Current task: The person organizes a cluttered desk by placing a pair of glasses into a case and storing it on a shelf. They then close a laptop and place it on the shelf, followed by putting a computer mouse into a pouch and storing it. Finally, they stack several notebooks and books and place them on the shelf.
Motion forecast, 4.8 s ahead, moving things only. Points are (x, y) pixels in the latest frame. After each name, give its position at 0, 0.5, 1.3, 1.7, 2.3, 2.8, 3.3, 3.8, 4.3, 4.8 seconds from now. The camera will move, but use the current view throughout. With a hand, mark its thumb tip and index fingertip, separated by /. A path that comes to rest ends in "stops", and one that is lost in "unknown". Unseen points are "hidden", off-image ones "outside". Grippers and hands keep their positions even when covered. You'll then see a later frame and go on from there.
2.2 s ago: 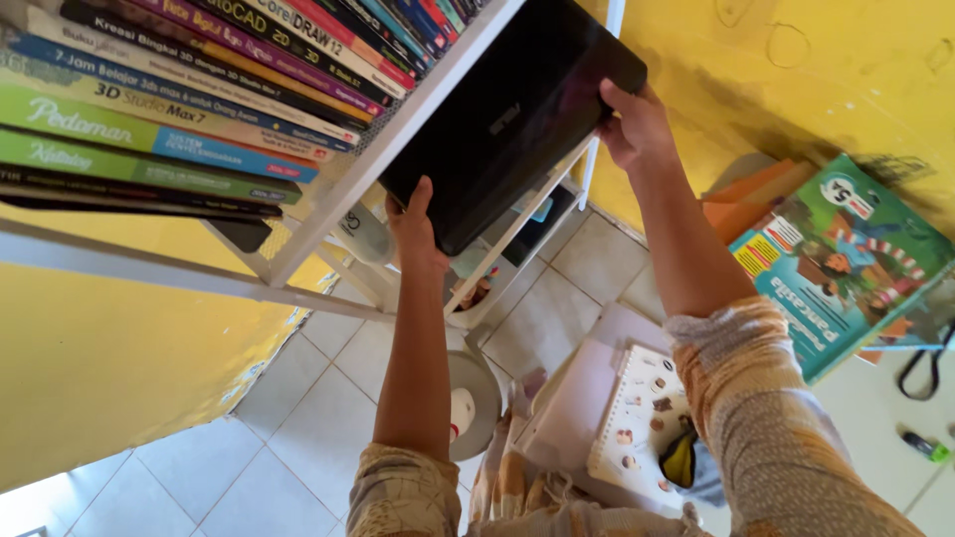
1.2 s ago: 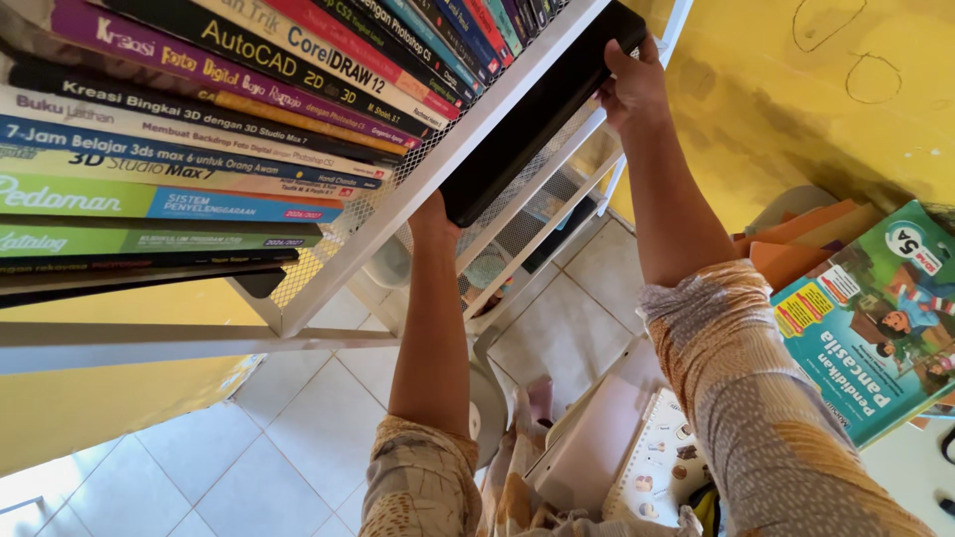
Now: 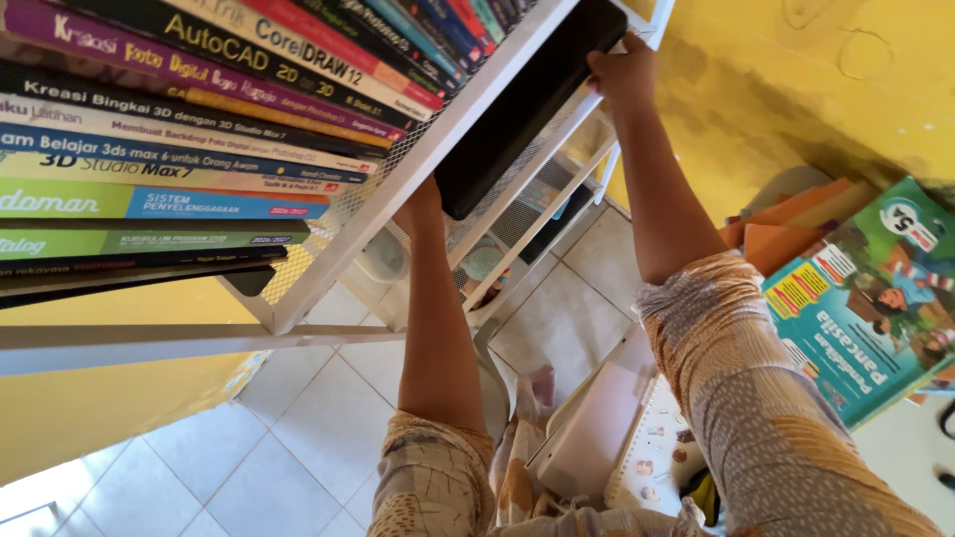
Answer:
black ASUS laptop: (522, 107) (460, 127) stops
left hand: (423, 157)/(410, 159) (541, 288)/(519, 264) outside outside outside outside outside outside outside outside
right hand: (592, 58)/(622, 35) (618, 346)/(619, 335) outside outside outside outside outside outside outside outside

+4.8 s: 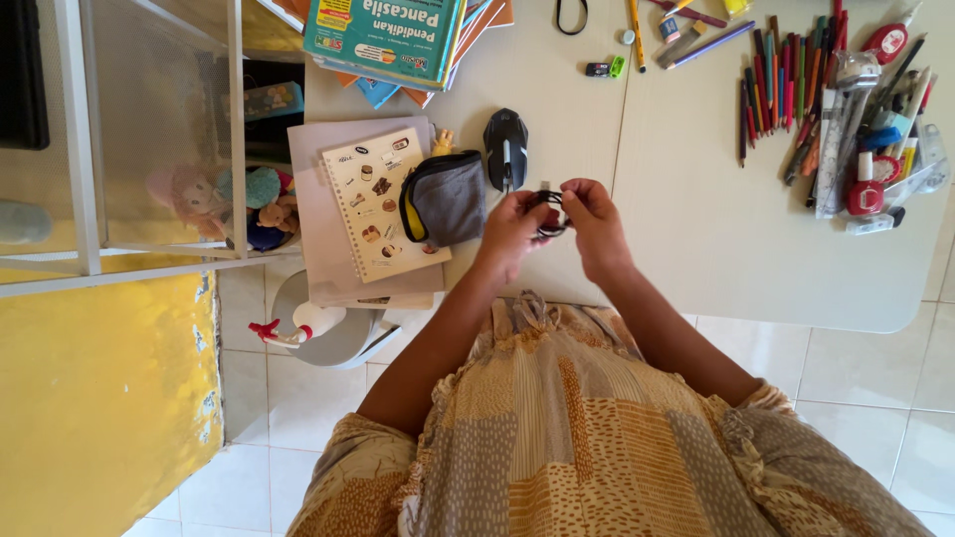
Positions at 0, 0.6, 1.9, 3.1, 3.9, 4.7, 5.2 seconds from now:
black wired computer mouse: (506, 148) (502, 149) (507, 150) (511, 151) (510, 159) (575, 158) (581, 157)
left hand: (544, 205)/(540, 201) (497, 162)/(484, 149) (556, 219)/(535, 197) (491, 182)/(499, 184) (521, 196)/(519, 206) (476, 159)/(503, 162) (529, 162)/(556, 167)
right hand: (571, 191)/(567, 188) (533, 218)/(529, 213) (545, 176)/(536, 175) (535, 203)/(531, 174) (530, 179)/(532, 145) (573, 157)/(566, 158) (556, 184)/(598, 143)

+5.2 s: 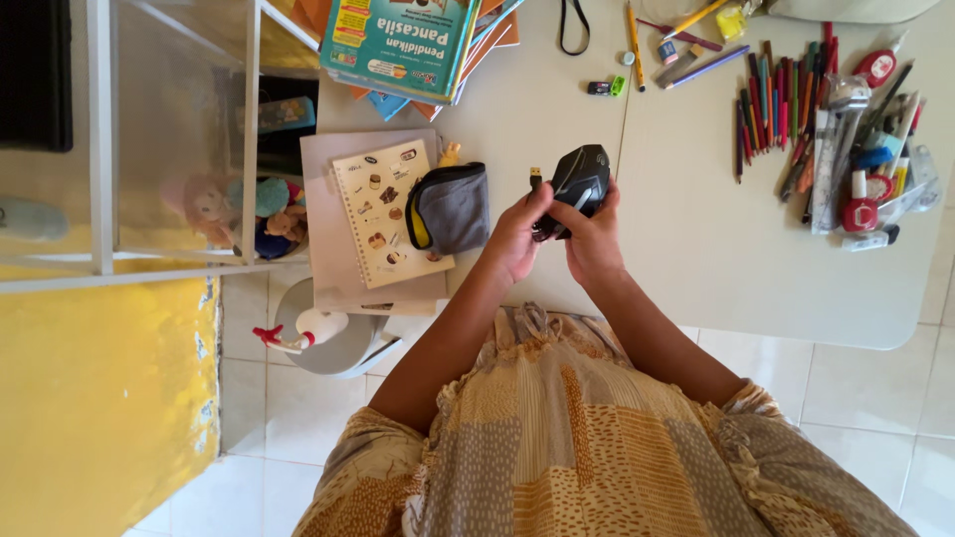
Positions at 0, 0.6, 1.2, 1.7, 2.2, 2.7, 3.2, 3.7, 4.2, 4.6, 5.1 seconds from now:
black wired computer mouse: (579, 182) (419, 225) outside outside outside outside outside hidden hidden hidden hidden
gray zippered pouch: (448, 209) (448, 209) (448, 209) (448, 209) (448, 209) (448, 209) (448, 209) (405, 249) (515, 235) (559, 217) (559, 217)
cream spiral notebook with stickers: (386, 213) (386, 213) (386, 213) (386, 213) (386, 213) (386, 213) (386, 213) (386, 213) (386, 213) (386, 213) (458, 239)
pale pink plastic folder: (361, 224) (361, 224) (361, 224) (361, 224) (361, 224) (361, 224) (361, 224) (361, 224) (361, 224) (378, 259) (431, 247)
left hand: (529, 186)/(555, 191) (407, 225)/(427, 224) (27, 164)/(52, 153) outside outside outside (318, 260)/(322, 256) (386, 273)/(358, 259) (395, 279)/(373, 265) (338, 273)/(289, 262) (396, 280)/(357, 247)
right hand: (555, 207)/(595, 169) (436, 255)/(432, 187) (45, 159)/(33, 108) outside outside outside (436, 106)/(438, 90) (416, 258)/(414, 204) (533, 232)/(541, 219) (483, 234)/(491, 207) (481, 254)/(492, 237)

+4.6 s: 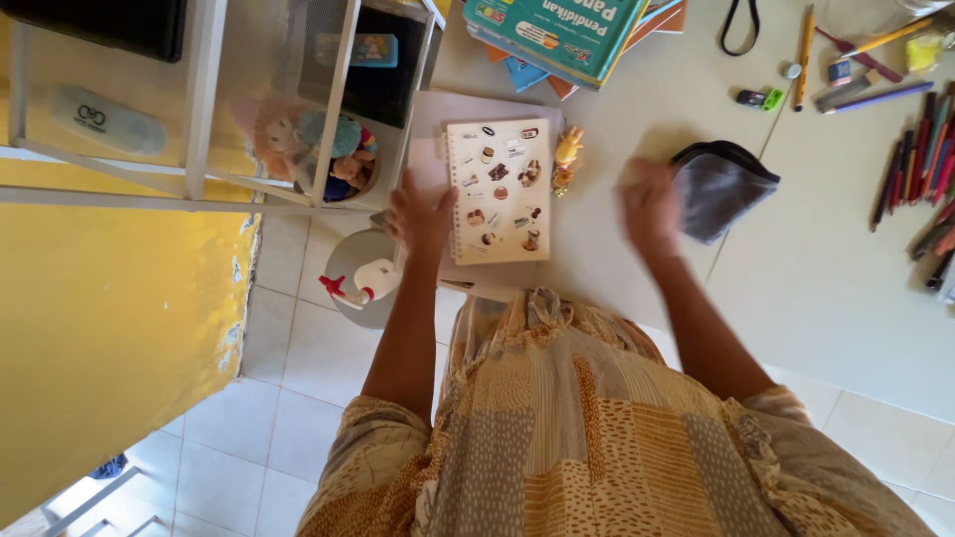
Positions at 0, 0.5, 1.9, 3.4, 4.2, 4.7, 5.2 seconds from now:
cream spiral notebook with stickers: (500, 191) (578, 188) (698, 149) (495, 166) (548, 186) (555, 198) (528, 198)
pale pink plastic folder: (477, 191) (539, 191) (585, 162) (533, 164) (569, 172) (572, 187) (566, 188)
left hand: (454, 194)/(405, 169) (513, 215)/(483, 170) (567, 261)/(565, 215) (498, 211)/(501, 214) (522, 219)/(492, 207) (535, 219)/(516, 214) (508, 233)/(509, 214)
right hand: (622, 189)/(643, 161) (611, 209)/(624, 194) (721, 186)/(720, 179) (564, 221)/(562, 190) (632, 208)/(638, 185) (633, 223)/(636, 204) (642, 243)/(655, 223)

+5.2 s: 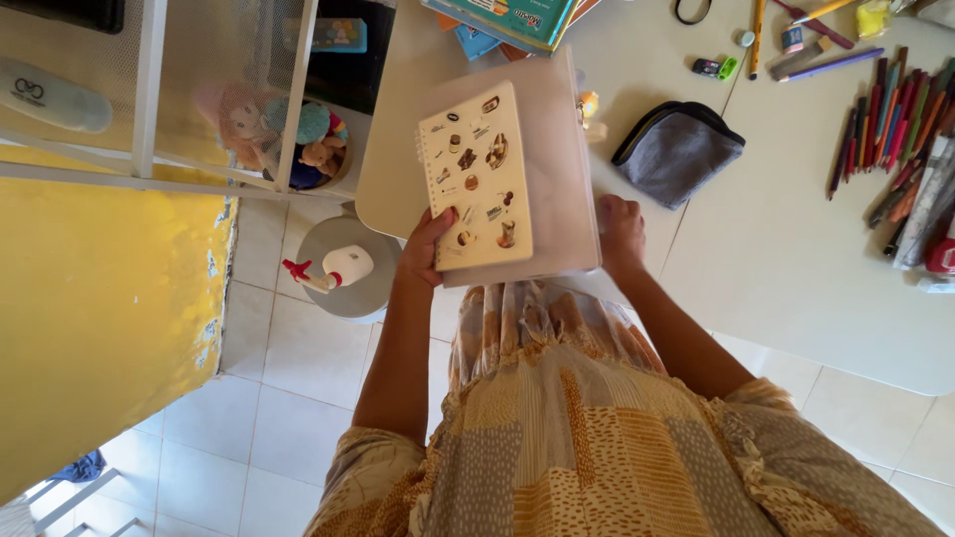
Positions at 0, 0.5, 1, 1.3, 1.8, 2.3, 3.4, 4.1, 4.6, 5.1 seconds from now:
cream spiral notebook with stickers: (475, 178) (499, 192) (492, 187) (460, 175) (436, 187) (544, 177) (626, 162) (517, 192) (508, 196) (505, 196)
pale pink plastic folder: (515, 167) (518, 177) (510, 170) (507, 169) (487, 163) (577, 164) (654, 155) (532, 179) (528, 179) (527, 187)
white paper with printed cross-shaped picture: (549, 258) (569, 255) (584, 253) (583, 218) (582, 166) (460, 149) (505, 157) (450, 138) hidden hidden
left hand: (453, 214)/(456, 195) (475, 220)/(461, 205) (475, 214)/(455, 202) (442, 217)/(448, 202) (423, 235)/(436, 205) (521, 211)/(505, 185) (500, 237)/(456, 214) (463, 228)/(481, 227) (482, 222)/(483, 220) (479, 224)/(483, 211)
right hand: (592, 221)/(605, 201) (587, 207)/(605, 200) (601, 202)/(599, 202) (591, 210)/(609, 197) (583, 213)/(612, 196) (674, 159)/(639, 150) (712, 168)/(723, 142) (600, 180)/(602, 157) (594, 177)/(601, 160) (594, 191)/(606, 173)

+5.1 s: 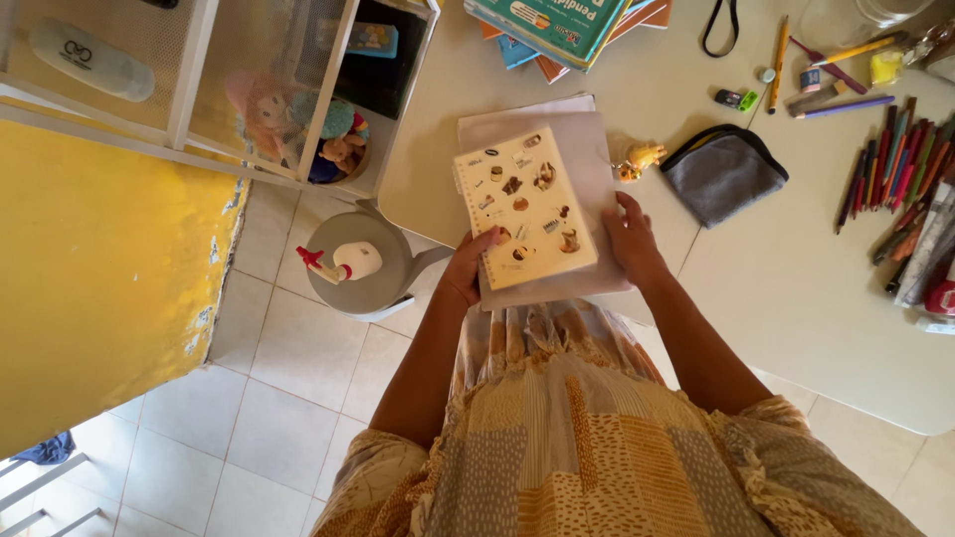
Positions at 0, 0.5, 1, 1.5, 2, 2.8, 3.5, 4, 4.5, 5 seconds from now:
cream spiral notebook with stickers: (524, 207) (524, 207) (542, 215) (530, 214) (364, 163) outside outside outside outside outside
pale pink plastic folder: (545, 201) (546, 199) (544, 195) (531, 200) (364, 148) outside outside outside outside outside
left hand: (497, 231)/(499, 220) (518, 247)/(469, 209) (524, 243)/(471, 189) (502, 239)/(465, 233) (356, 203)/(343, 211) outside/(217, 34) outside/(218, 3) outside (223, 0)/(216, 11) (351, 139)/(353, 140)
right hand: (609, 213)/(621, 198) (603, 230)/(605, 211) (601, 222)/(603, 201) (569, 250)/(594, 204) (441, 187)/(455, 125) outside outside outside outside (391, 123)/(387, 110)

